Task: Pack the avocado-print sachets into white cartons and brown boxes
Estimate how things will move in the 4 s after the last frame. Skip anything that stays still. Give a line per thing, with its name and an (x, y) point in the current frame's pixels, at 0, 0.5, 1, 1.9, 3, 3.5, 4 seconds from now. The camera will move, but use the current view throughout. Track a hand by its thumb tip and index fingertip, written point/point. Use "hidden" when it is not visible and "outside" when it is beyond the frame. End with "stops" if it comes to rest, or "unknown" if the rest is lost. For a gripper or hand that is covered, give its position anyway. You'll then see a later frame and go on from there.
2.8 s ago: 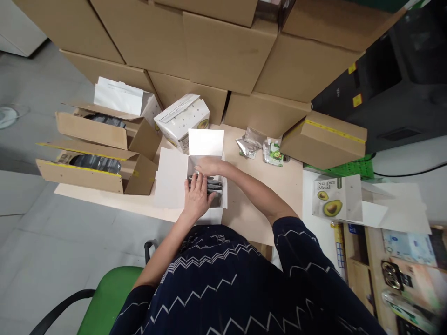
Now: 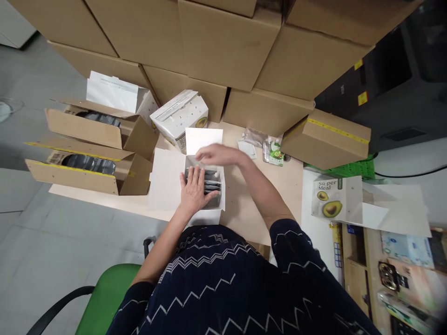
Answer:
avocado-print spouted sachet: (247, 149) (241, 148) (246, 169) (233, 140) (203, 169) (203, 165) (203, 165)
left hand: (217, 191)/(204, 168) (216, 191)/(205, 170) (217, 192)/(206, 170) (214, 189)/(203, 172) (214, 184)/(204, 166) stops
right hand: (205, 159)/(204, 160) (243, 161)/(246, 156) (235, 164)/(242, 158) (253, 138)/(246, 130) (200, 166)/(195, 164) (245, 134)/(253, 133) (239, 151)/(243, 144)

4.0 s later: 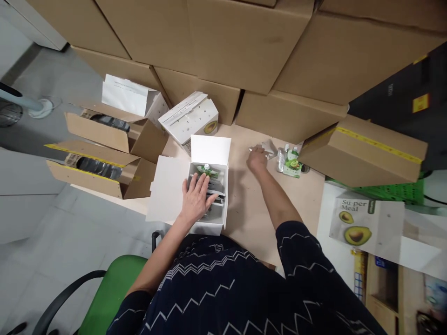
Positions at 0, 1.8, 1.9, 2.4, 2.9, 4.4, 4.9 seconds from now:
silver spouted sachet: (265, 150) (211, 180) (211, 180) hidden hidden hidden hidden
avocado-print spouted sachet: (291, 161) (291, 161) (291, 161) (290, 158) (265, 177) (203, 171) (213, 174)
silver spouted sachet: hidden hidden hidden hidden (257, 171) (254, 180) (252, 177)
right hand: (250, 158)/(256, 151) (208, 176)/(209, 175) (208, 176)/(209, 176) (283, 161)/(293, 162) (270, 194)/(274, 184) (207, 169)/(205, 169) (205, 154)/(203, 155)

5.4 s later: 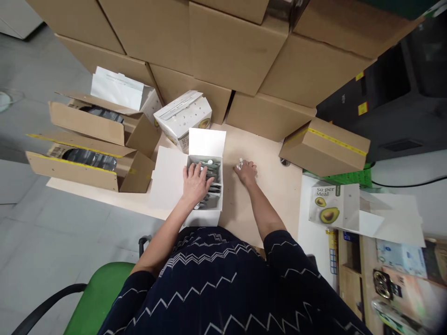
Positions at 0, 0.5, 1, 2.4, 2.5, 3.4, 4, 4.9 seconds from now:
white avocado-print carton: (205, 186) (205, 186) (205, 186) (205, 186) (205, 186) (209, 179) (217, 182) (213, 184)
silver spouted sachet: (242, 168) (248, 164) (206, 151) (204, 163) (205, 164) hidden hidden hidden
left hand: (211, 178)/(207, 168) (210, 173)/(205, 160) (213, 174)/(206, 166) (210, 180)/(205, 169) (204, 189)/(203, 178) (176, 170)/(172, 172) (194, 182)/(192, 171) (195, 202)/(196, 206)
right hand: (235, 167)/(241, 163) (254, 160)/(251, 159) (211, 146)/(209, 146) (203, 162)/(202, 161) (204, 154)/(203, 152) (243, 175)/(247, 178) (246, 185)/(243, 176) (235, 201)/(231, 187)

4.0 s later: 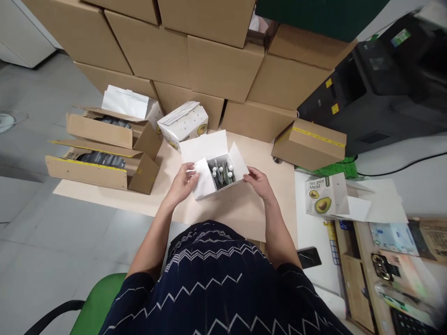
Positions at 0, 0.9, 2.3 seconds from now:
left hand: (198, 174)/(195, 166) (199, 194)/(200, 200) (196, 189)/(198, 183)
right hand: (243, 175)/(241, 169) (234, 191)/(230, 180) (230, 185)/(230, 178)

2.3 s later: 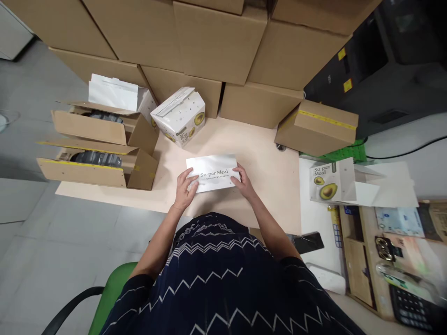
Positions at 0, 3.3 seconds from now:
white avocado-print carton: (212, 173) (269, 118)
left hand: (197, 184)/(198, 178) (242, 110)/(235, 103)
right hand: (231, 178)/(231, 170) (328, 106)/(293, 131)

